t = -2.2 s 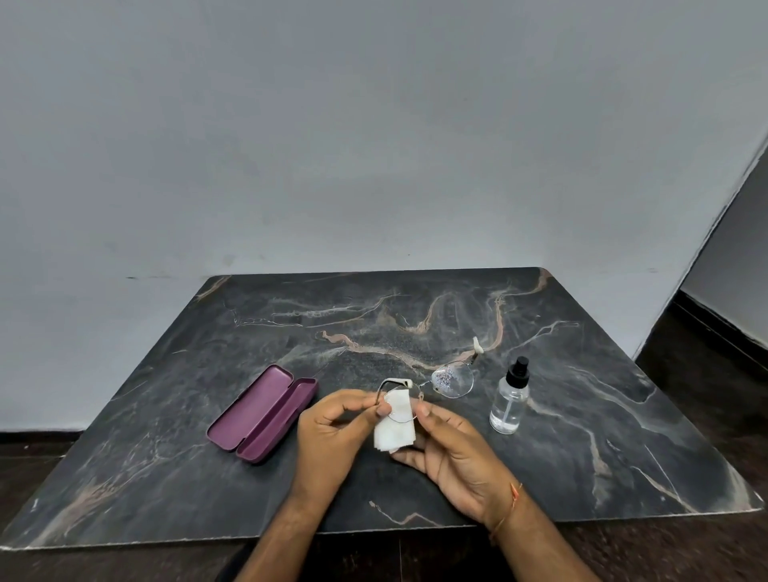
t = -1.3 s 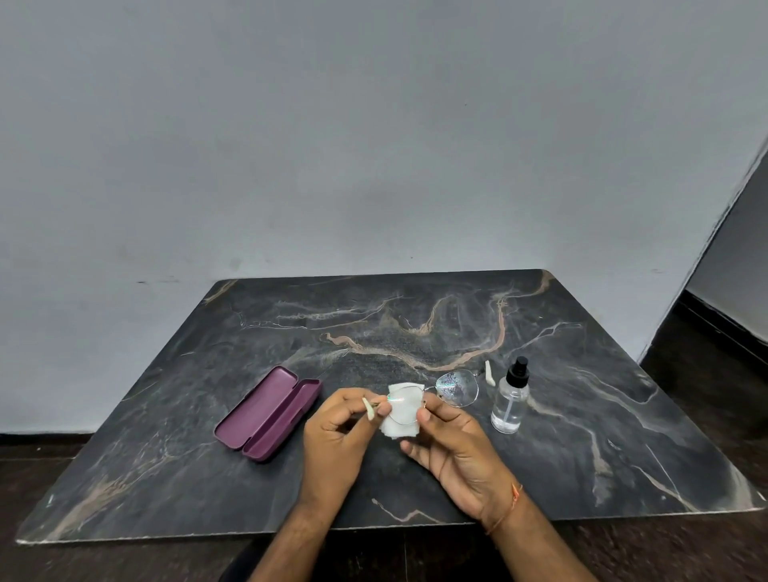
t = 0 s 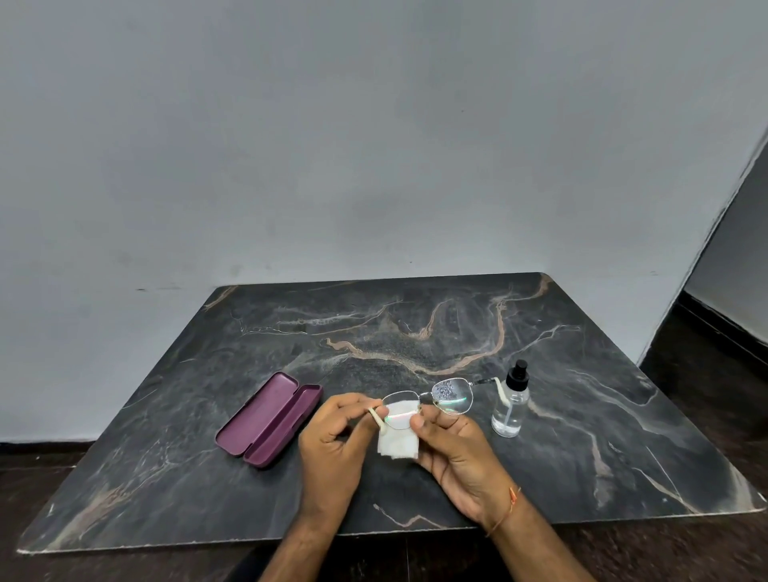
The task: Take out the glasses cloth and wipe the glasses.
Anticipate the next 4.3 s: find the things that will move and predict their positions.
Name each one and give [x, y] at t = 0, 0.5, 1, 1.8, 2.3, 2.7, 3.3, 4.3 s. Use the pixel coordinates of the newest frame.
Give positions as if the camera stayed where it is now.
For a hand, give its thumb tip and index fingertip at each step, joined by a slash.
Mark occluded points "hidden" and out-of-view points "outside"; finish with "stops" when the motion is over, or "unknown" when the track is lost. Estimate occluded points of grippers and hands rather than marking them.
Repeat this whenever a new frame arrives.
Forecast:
wire-frame glasses with white tips: [426, 395] [429, 396] [430, 403] [429, 401] [417, 392] [390, 395] stops
white glasses cloth: [400, 431] [401, 426] [402, 416] [401, 412] [409, 425] [413, 405] [406, 412] [410, 406]
left hand: [378, 411]/[381, 405] [379, 413]/[383, 410] [380, 407]/[384, 406] [381, 409]/[385, 407] [369, 404]/[373, 404] [342, 402]/[345, 409] [344, 405]/[349, 405] [346, 405]/[349, 404]
right hand: [408, 423]/[394, 414] [406, 421]/[395, 409] [405, 433]/[403, 413] [408, 431]/[401, 406] [409, 428]/[400, 410] [427, 419]/[412, 396] [431, 409]/[410, 403] [427, 412]/[412, 400]

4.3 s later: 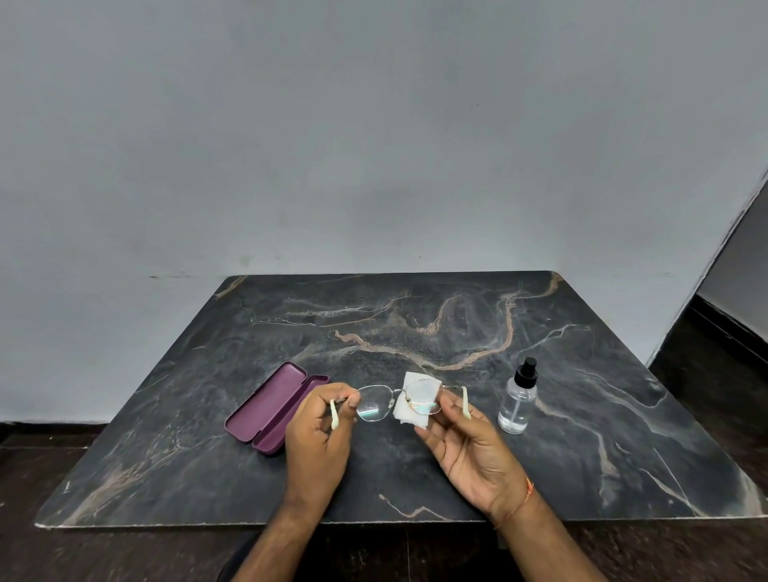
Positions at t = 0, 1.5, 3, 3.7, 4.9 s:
white glasses cloth: [418, 400] [429, 387] [415, 401] [429, 392] [418, 388]
right hand: [435, 406]/[420, 394] [442, 400]/[432, 381] [443, 398]/[426, 384] [454, 390]/[443, 376] [442, 397]/[436, 375]

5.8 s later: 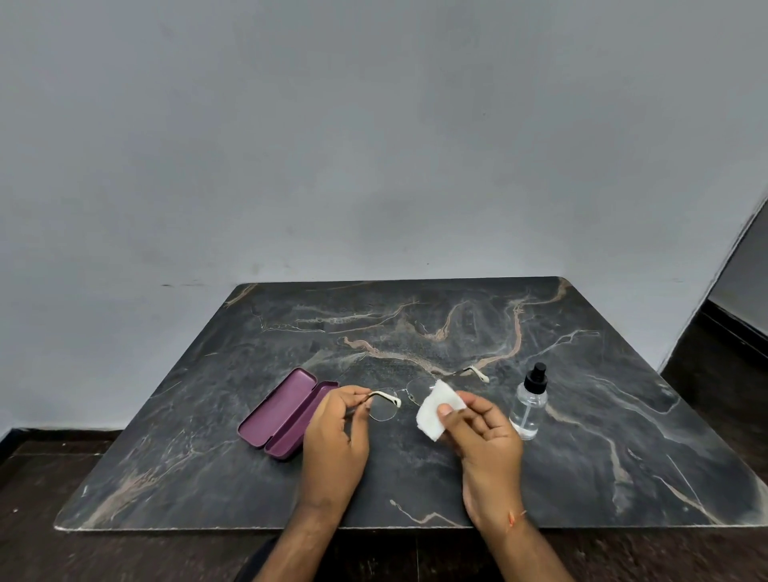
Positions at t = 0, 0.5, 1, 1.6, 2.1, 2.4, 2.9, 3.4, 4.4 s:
wire-frame glasses with white tips: [407, 390] [424, 408] [424, 411] [420, 406] [418, 403] [419, 408] [425, 413] stops
white glasses cloth: [437, 409] [396, 406] [391, 405] [398, 408] [398, 408] [398, 414] [401, 412] [399, 405] [403, 418]
left hand: [367, 402]/[369, 398] [374, 416]/[384, 411] [376, 418]/[384, 415] [373, 415]/[381, 410] [371, 415]/[377, 412] [372, 416]/[378, 412] [377, 418]/[383, 415] [392, 418]/[393, 414] [390, 419]/[387, 421]
right hand: [443, 411]/[454, 397] [399, 421]/[400, 403] [395, 424]/[398, 400] [400, 420]/[408, 396] [399, 417]/[411, 389] [397, 424]/[405, 395] [402, 419]/[415, 383] [403, 421]/[399, 418] [407, 421]/[410, 403]

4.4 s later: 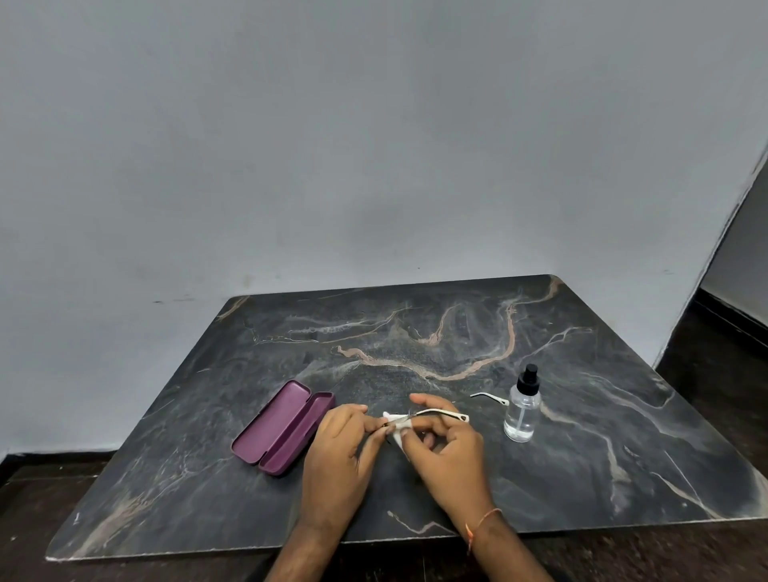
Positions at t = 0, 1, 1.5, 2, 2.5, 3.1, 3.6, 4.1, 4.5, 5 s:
wire-frame glasses with white tips: [422, 415] [410, 413] [411, 413] [410, 413] [407, 412] [407, 413] [408, 413] [409, 411] [407, 409] [386, 395]
white glasses cloth: [397, 426] [423, 410] [420, 410] [418, 418] [420, 423] [427, 418] [425, 409] [413, 410] [418, 417] [393, 449]
left hand: [384, 428]/[382, 429] [379, 425]/[384, 425] [381, 426]/[387, 424] [377, 426]/[385, 421] [375, 425]/[383, 416] [373, 424]/[381, 417] [375, 425]/[381, 422] [376, 425]/[383, 422] [378, 422]/[383, 417] [345, 401]/[349, 405]
right hand: [402, 429]/[403, 411] [424, 413]/[423, 402] [423, 414]/[422, 395] [421, 423]/[420, 395] [419, 422]/[424, 399] [427, 419]/[426, 393] [425, 414]/[429, 384] [419, 412]/[423, 381] [423, 418]/[423, 391] [397, 442]/[402, 422]

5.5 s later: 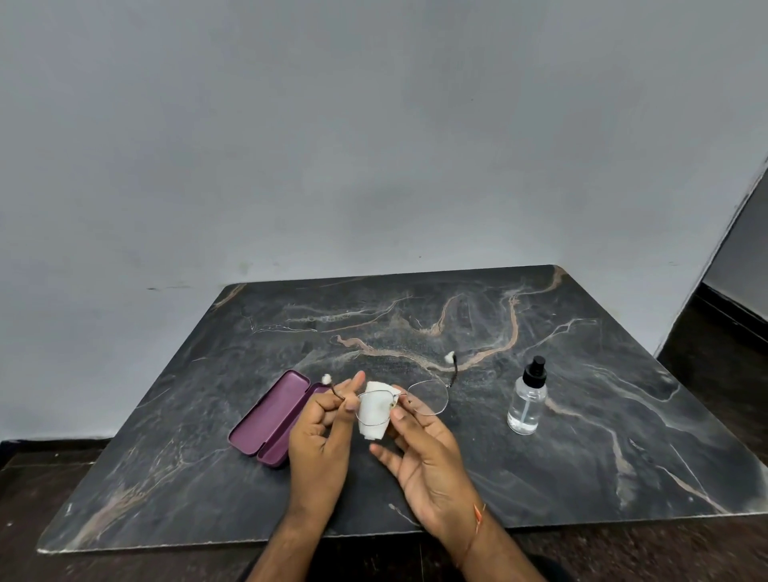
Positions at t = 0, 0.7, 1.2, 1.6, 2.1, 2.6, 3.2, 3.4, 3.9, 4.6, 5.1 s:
wire-frame glasses with white tips: [402, 390] [397, 398] [396, 399] [386, 390] [384, 390] [391, 393] [394, 393] [390, 391] [394, 390] [394, 393] [402, 389]
white glasses cloth: [377, 410] [369, 421] [368, 430] [386, 425] [414, 394] [404, 402] [414, 402] [418, 411] [425, 395] [406, 393] [433, 386]
left hand: [354, 400]/[359, 404] [349, 396]/[356, 408] [346, 397]/[353, 406] [338, 395]/[344, 392] [335, 395]/[341, 395] [342, 396]/[349, 395] [344, 398]/[350, 392] [342, 396]/[347, 391] [347, 404]/[354, 398] [348, 398]/[354, 393] [354, 401]/[357, 391]
right hand: [384, 412]/[386, 392] [381, 414]/[385, 393] [380, 423]/[382, 394] [387, 423]/[397, 391] [437, 393]/[423, 381] [429, 406]/[414, 391] [433, 405]/[419, 393] [430, 406]/[419, 394] [430, 404]/[440, 382] [432, 407]/[422, 380] [440, 399]/[441, 374]

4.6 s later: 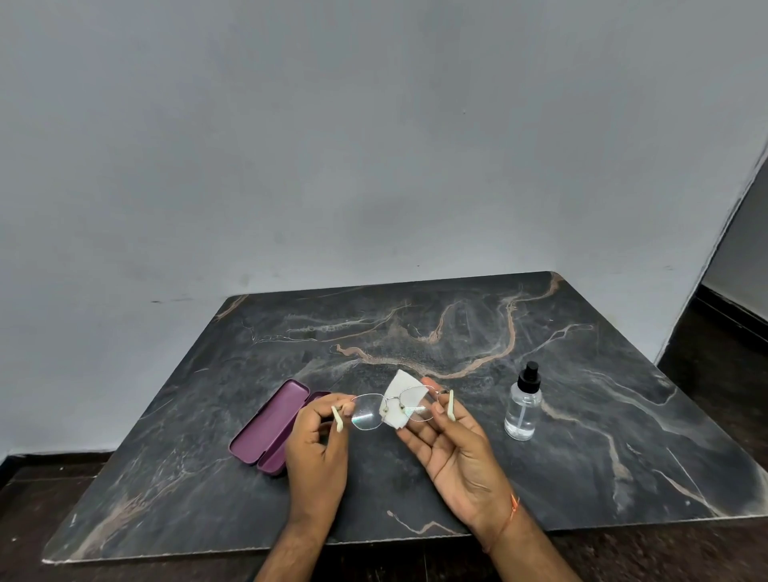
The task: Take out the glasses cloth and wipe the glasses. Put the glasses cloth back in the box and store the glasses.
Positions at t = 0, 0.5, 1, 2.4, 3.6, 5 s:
wire-frame glasses with white tips: [390, 400] [398, 396] [392, 394] [393, 403] [409, 408] [402, 444]
white glasses cloth: [402, 400] [429, 392] [413, 412] [455, 456] [500, 484] [378, 459]
left hand: [346, 405]/[351, 400] [351, 408]/[354, 398] [347, 405]/[350, 397] [350, 414]/[356, 412] [372, 433]/[372, 422] [370, 475]/[378, 441]
right hand: [428, 413]/[418, 387] [435, 406]/[437, 381] [429, 406]/[425, 388] [454, 428]/[444, 423] [451, 439]/[462, 450] [383, 449]/[388, 436]

